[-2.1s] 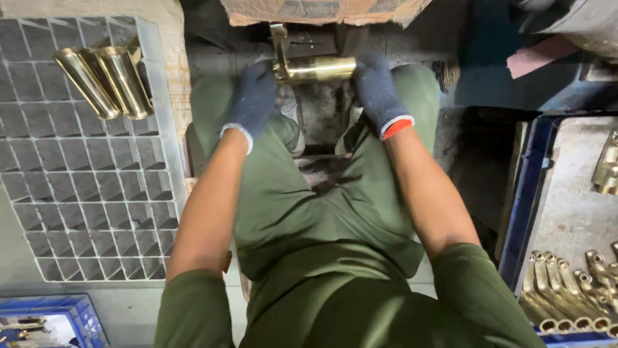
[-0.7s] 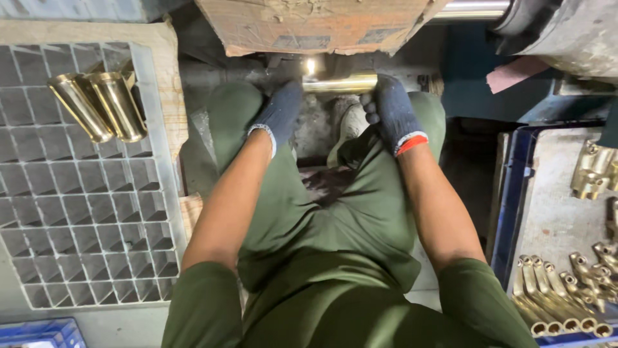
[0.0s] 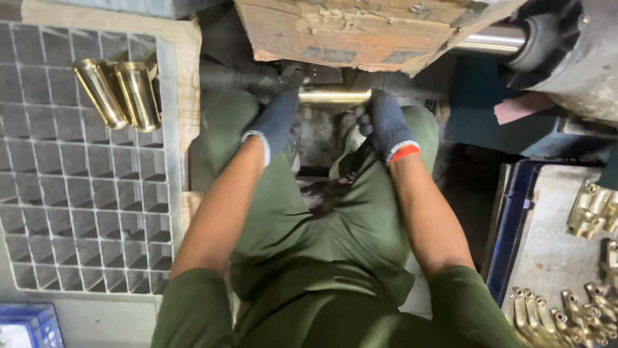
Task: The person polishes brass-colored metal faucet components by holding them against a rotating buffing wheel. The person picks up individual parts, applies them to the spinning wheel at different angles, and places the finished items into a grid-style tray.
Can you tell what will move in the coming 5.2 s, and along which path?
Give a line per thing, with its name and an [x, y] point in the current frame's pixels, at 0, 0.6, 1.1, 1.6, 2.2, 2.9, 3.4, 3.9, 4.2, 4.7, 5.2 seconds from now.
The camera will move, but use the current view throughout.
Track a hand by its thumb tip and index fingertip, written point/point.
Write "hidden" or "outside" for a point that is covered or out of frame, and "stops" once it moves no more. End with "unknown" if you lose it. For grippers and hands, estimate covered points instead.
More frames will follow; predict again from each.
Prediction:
brass faucet body with spout: [334, 96] [328, 89] [352, 93] [370, 93] [366, 90] [353, 85] [316, 126] [333, 186] [336, 190] [348, 185] [353, 186]
left hand: [297, 94]/[299, 102] [292, 87]/[298, 99] [313, 89]/[321, 105] [331, 88]/[334, 99] [324, 84]/[329, 102] [312, 80]/[317, 95] [274, 127]/[280, 139] [277, 179]/[282, 167] [281, 182]/[287, 170] [297, 185]/[299, 180] [308, 188]/[308, 174]
right hand: [372, 92]/[362, 98] [366, 83]/[356, 100] [386, 89]/[375, 105] [400, 91]/[388, 106] [395, 88]/[387, 106] [383, 83]/[375, 101] [351, 126]/[338, 138] [374, 183]/[360, 167] [375, 185]/[362, 175] [388, 180]/[376, 167] [389, 184]/[378, 176]

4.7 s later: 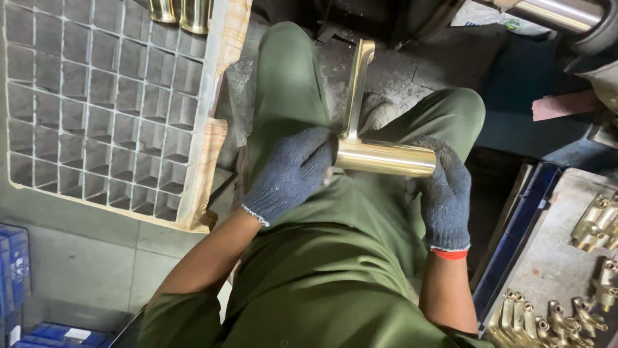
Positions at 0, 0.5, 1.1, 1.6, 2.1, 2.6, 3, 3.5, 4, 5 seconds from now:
brass faucet body with spout: [384, 158] [386, 160] [429, 60] [396, 63] [364, 56] [377, 61] [422, 73] [386, 70] [360, 61] [408, 133]
left hand: [332, 149]/[332, 144] [341, 154]/[343, 140] [373, 57]/[373, 61] [328, 69]/[328, 65] [313, 75]/[319, 65] [327, 75]/[330, 72] [371, 74]/[373, 76] [344, 68]/[351, 58] [316, 67]/[320, 67] [338, 133]/[329, 125]
right hand: [429, 157]/[415, 144] [424, 164]/[411, 155] [466, 67]/[451, 63] [438, 72]/[425, 67] [413, 60]/[397, 71] [421, 68]/[409, 80] [451, 85]/[440, 94] [427, 76]/[413, 90] [406, 72]/[395, 85] [448, 129]/[426, 131]

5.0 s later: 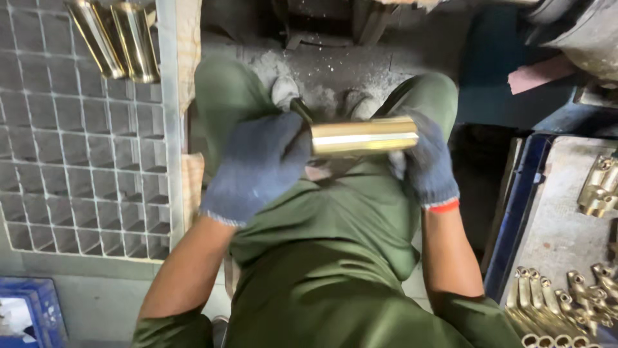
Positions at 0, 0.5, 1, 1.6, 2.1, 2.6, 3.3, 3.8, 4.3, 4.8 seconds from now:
brass faucet body with spout: [362, 135] [377, 120] [335, 65] [351, 74] [381, 81] [361, 83] [378, 84] [339, 77] [322, 72] [356, 79]
left hand: [296, 147]/[286, 140] [327, 101]/[329, 97] [293, 58]/[295, 65] [306, 68]/[308, 78] [323, 94]/[323, 93] [305, 92]/[311, 95] [324, 80]/[330, 87] [294, 74]/[303, 77] [283, 69]/[292, 73] [315, 71]/[322, 79]
right hand: [400, 126]/[380, 131] [420, 120]/[406, 114] [377, 62]/[367, 59] [391, 73]/[378, 74] [414, 88]/[404, 90] [399, 81]/[386, 94] [407, 89]/[398, 100] [379, 77]/[370, 92] [369, 68]/[359, 87] [391, 79]/[382, 95]

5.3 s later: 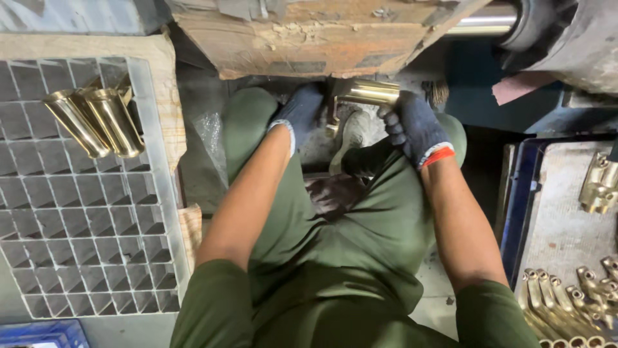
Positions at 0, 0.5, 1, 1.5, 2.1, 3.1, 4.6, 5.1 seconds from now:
brass faucet body with spout: [367, 92] [320, 93] [320, 84] [316, 86] [345, 129] [338, 85] [355, 198] [349, 195]
left hand: [320, 87]/[325, 92] [276, 91]/[280, 102] [281, 82]/[286, 81] [271, 92]/[278, 89] [291, 120]/[296, 120] [293, 96]/[297, 97] [295, 185]/[298, 164] [290, 174]/[294, 156]
right hand: [390, 94]/[382, 108] [359, 94]/[350, 107] [354, 83]/[346, 91] [355, 87]/[349, 98] [387, 121]/[373, 122] [367, 84]/[361, 99] [399, 199]/[396, 179] [399, 204]/[394, 181]

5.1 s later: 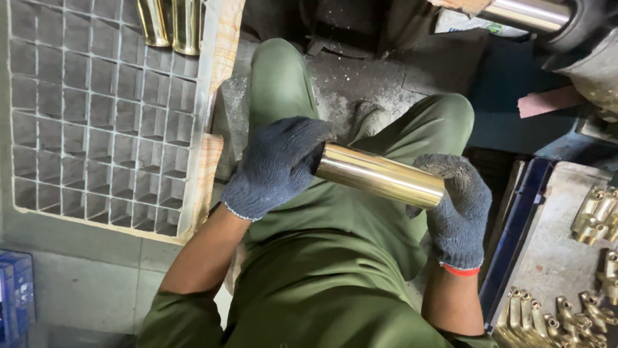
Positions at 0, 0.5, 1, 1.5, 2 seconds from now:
brass faucet body with spout: [380, 176] [374, 186] [281, 162] [116, 60] [158, 51]
left hand: [319, 146]/[328, 126] [307, 156]/[315, 136] [250, 149]/[272, 140] [93, 16]/[58, 5] outside
right hand: [433, 192]/[426, 169] [426, 186]/[428, 168] [331, 189]/[309, 154] [358, 158]/[355, 141] [386, 167]/[386, 152]

